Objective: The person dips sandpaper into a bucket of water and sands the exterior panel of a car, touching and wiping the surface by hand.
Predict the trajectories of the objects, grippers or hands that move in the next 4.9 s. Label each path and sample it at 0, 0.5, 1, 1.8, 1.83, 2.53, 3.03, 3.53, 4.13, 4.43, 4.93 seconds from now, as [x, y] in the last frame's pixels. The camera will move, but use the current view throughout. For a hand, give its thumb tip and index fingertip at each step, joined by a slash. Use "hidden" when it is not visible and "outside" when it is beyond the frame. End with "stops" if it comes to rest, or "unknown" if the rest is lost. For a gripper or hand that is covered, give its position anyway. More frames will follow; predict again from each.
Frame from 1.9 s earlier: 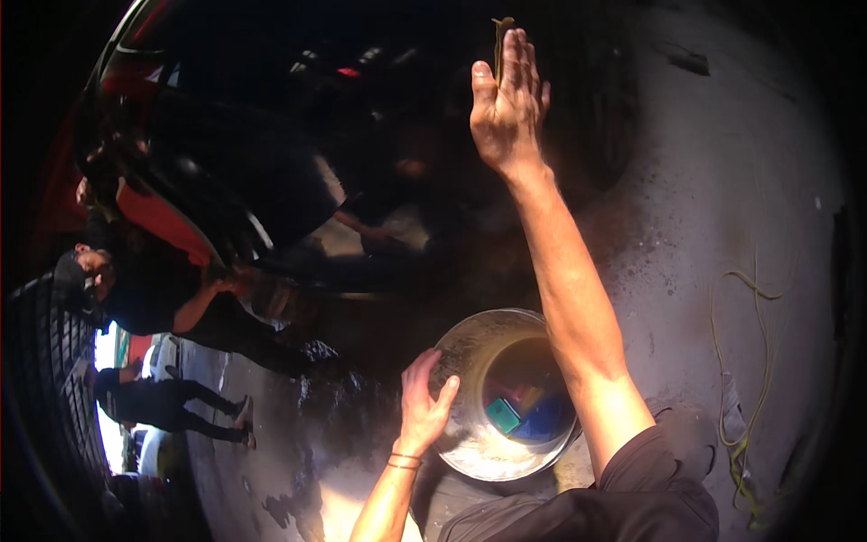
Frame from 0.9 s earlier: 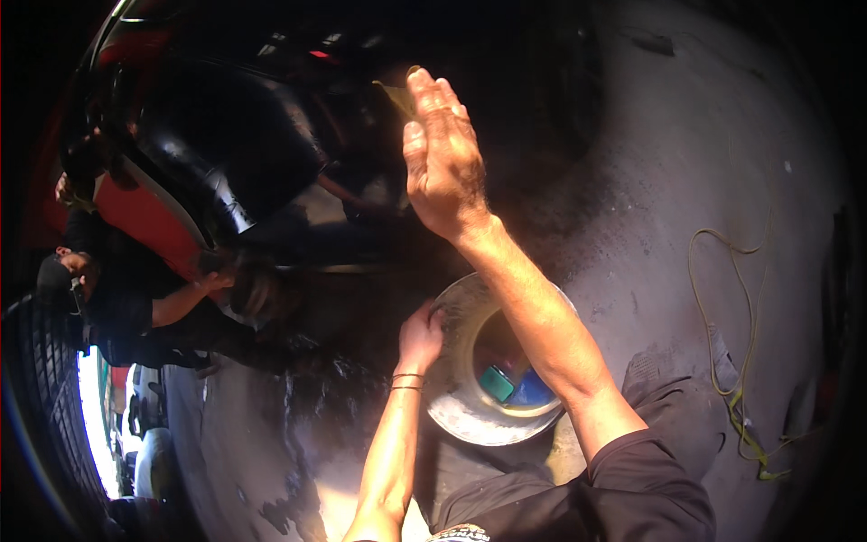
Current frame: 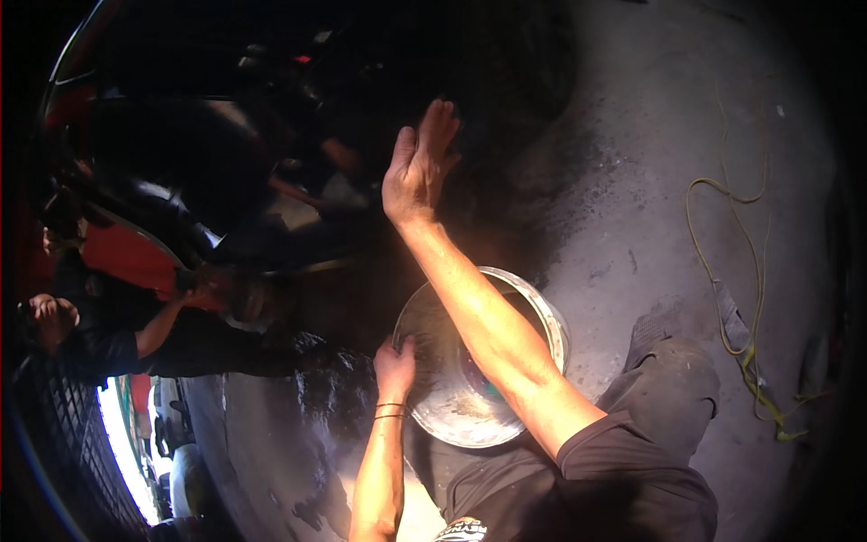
folded sandpaper sheet: [436, 125] [452, 83] [492, 94] [459, 206] [457, 211] [426, 313] [428, 291] [461, 302] [519, 331] [544, 344] [247, 160]
stained white plastic bucket: [481, 358] [472, 358] [491, 343] [510, 336] [518, 330] [481, 354] [481, 354] [481, 354] [493, 361] stops
left hand: [410, 338]/[403, 334] [405, 338]/[400, 334] [420, 327]/[415, 330] [426, 312]/[424, 299] [429, 309]/[428, 297] [439, 325]/[427, 309] [422, 297]/[424, 285] [464, 305]/[466, 263] [529, 333]/[540, 318] [526, 352]/[542, 346] [268, 204]/[282, 147]
right hand: [406, 129]/[438, 102] [441, 80]/[461, 65] [485, 90]/[488, 78] [540, 306]/[543, 297] [544, 311]/[547, 302] [432, 307]/[434, 304] [427, 263]/[439, 260] [448, 243]/[452, 201] [480, 273]/[488, 263] [493, 268]/[504, 258] [451, 296]/[470, 278]

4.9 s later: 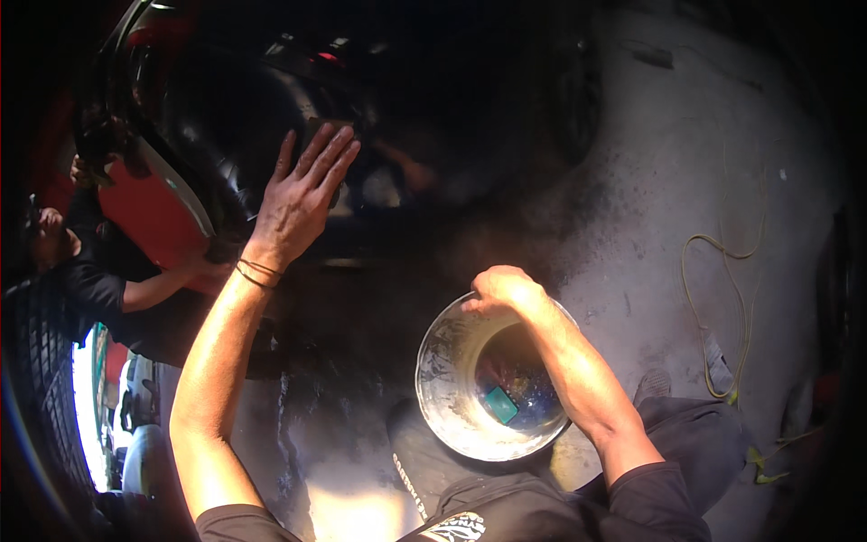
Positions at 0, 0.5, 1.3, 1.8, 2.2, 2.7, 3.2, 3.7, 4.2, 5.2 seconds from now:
folded sandpaper sheet: [325, 141] [435, 71] [486, 106] [493, 135] [487, 118] [441, 222] [482, 195] [493, 137] [480, 154] [443, 218]
stained white plastic bucket: [496, 375] [496, 377] [491, 382] [495, 381] [513, 384] stops
left hand: [331, 186]/[362, 138] [455, 117]/[467, 77] [496, 143]/[513, 106] [494, 174]/[511, 142] [489, 161]/[509, 126] [441, 247]/[463, 219] [482, 223]/[498, 195] [500, 176]/[515, 145] [469, 194]/[492, 162] [438, 241]/[462, 216]
right hand: [469, 311]/[486, 299] [474, 307]/[486, 300] [471, 309]/[476, 306] [477, 308]/[487, 305] [505, 304]/[519, 305] [511, 308]/[517, 305] [505, 305]/[519, 303] [503, 306]/[518, 305] [508, 302]/[524, 303] [511, 301]/[526, 298]

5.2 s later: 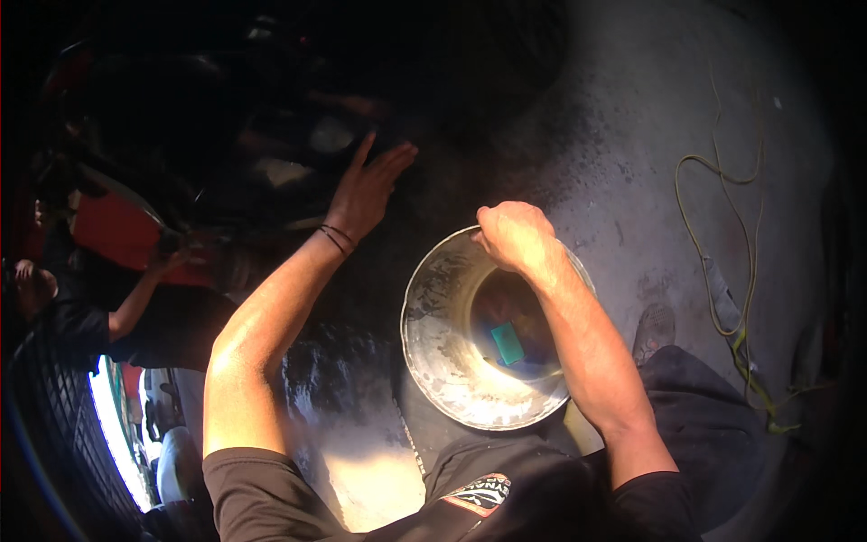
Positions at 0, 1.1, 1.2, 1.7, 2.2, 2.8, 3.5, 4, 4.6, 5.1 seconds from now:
folded sandpaper sheet: [390, 159] [324, 136] [355, 80] [266, 133] [285, 89] [366, 160] [457, 248] [411, 232] [449, 221] [455, 226]
left hand: [389, 184]/[410, 153] [344, 170]/[355, 125] [372, 120]/[385, 78] [296, 162]/[302, 111] [315, 152]/[323, 100] [525, 280]/[521, 270] [438, 248]/[449, 230] [400, 243]/[410, 227] [444, 236]/[451, 225] [440, 244]/[432, 220]
right hand: [477, 238]/[495, 232] [480, 239]/[498, 232] [476, 236]/[495, 230] [479, 235]/[499, 230] [481, 229]/[496, 224] [451, 239]/[463, 231] [439, 205]/[447, 193] [422, 216]/[439, 217] [456, 231]/[452, 218] [457, 233]/[481, 217]

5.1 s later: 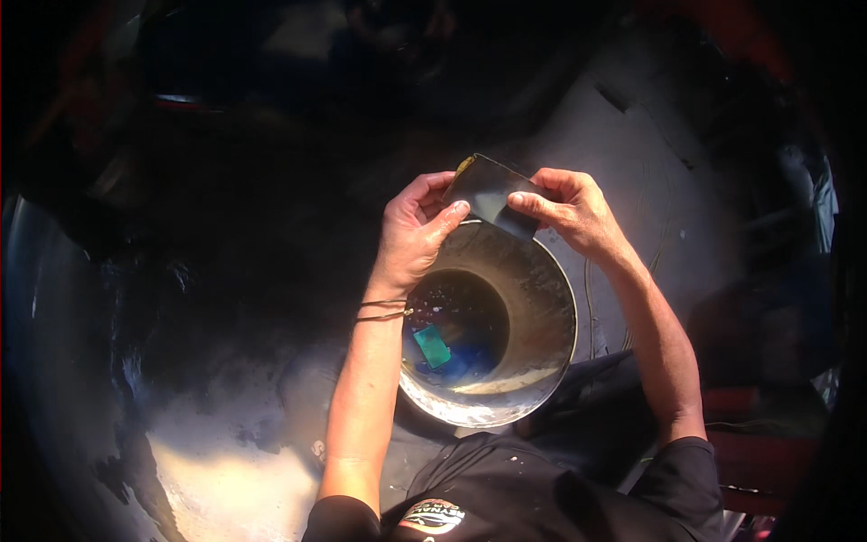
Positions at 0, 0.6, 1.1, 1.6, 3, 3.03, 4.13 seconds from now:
folded sandpaper sheet: [493, 196] [480, 306] [446, 332] outside hidden hidden outside
left hand: [466, 208]/[462, 180] [427, 211]/[416, 179] [449, 232]/[442, 219] [458, 228]/[448, 220] [444, 232]/[444, 227] [446, 229]/[444, 225] [435, 235]/[433, 225]
right hand: [509, 202]/[514, 200] [470, 299]/[460, 289] [441, 330]/[430, 326] outside outside outside outside

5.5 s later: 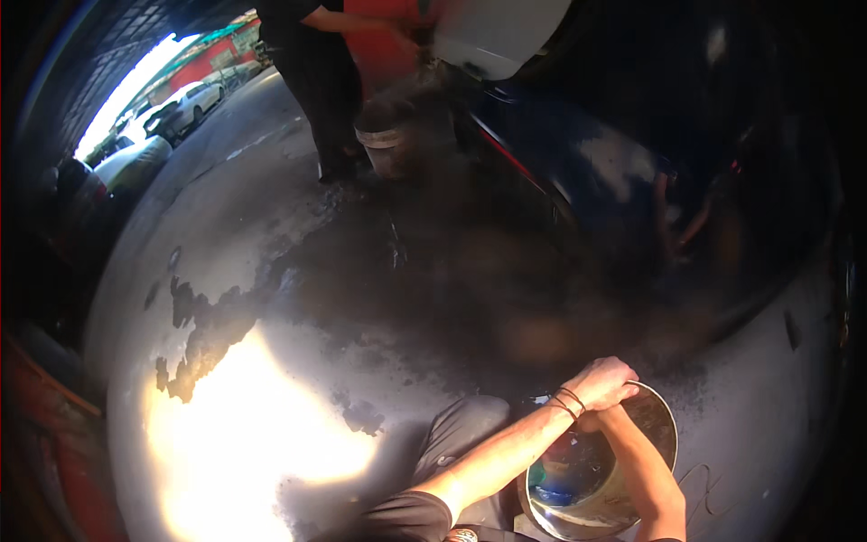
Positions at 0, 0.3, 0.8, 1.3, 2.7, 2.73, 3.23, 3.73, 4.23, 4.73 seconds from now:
folded sandpaper sheet: hidden hidden hidden [595, 419] [716, 108] [709, 72] [692, 3] [753, 55] [726, 38] [631, 80]
left hand: [634, 391]/[630, 387] [632, 389]/[624, 382] [651, 368]/[633, 373] [609, 415]/[599, 405] [746, 131]/[700, 64] [742, 107]/[691, 37] [733, 30]/outside unknown
right hand: [575, 432]/[568, 426] [545, 440]/[539, 434] [552, 465]/[545, 455] [605, 423]/[595, 410] [610, 395]/[603, 384] [611, 394]/[604, 384] [607, 394]/[604, 387] [612, 393]/[609, 383] [610, 395]/[609, 387] [618, 396]/[619, 388]

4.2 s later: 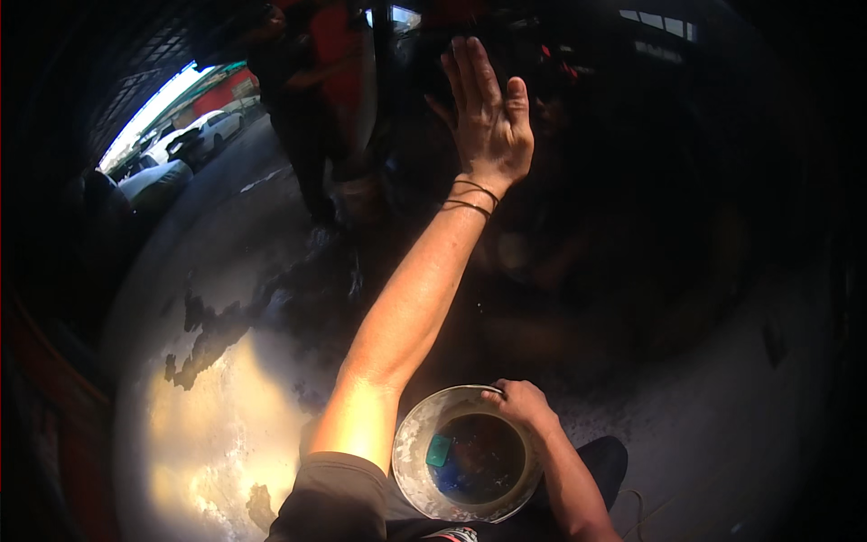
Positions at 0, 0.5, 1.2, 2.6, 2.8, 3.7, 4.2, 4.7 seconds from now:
folded sandpaper sheet: [473, 68] [439, 134] [433, 196] [454, 257] [449, 244] [476, 266] [476, 287] [460, 260]
stained white plastic bucket: [469, 455] [477, 453] [491, 461] [498, 456] [496, 457] [498, 461] [506, 469] [507, 465]
left hand: [523, 87]/[478, 41] [471, 140]/[435, 115] [458, 199]/[433, 181] [470, 263]/[449, 248] [463, 247]/[443, 233] [485, 260]/[471, 262] [480, 282]/[476, 285] [463, 256]/[458, 257]
right hand: [483, 393]/[495, 390] [489, 395]/[502, 391] [513, 399]/[519, 395] [509, 396]/[522, 392] [511, 394]/[520, 389] [526, 402]/[531, 390] [543, 409]/[547, 402] [541, 402]/[549, 398]

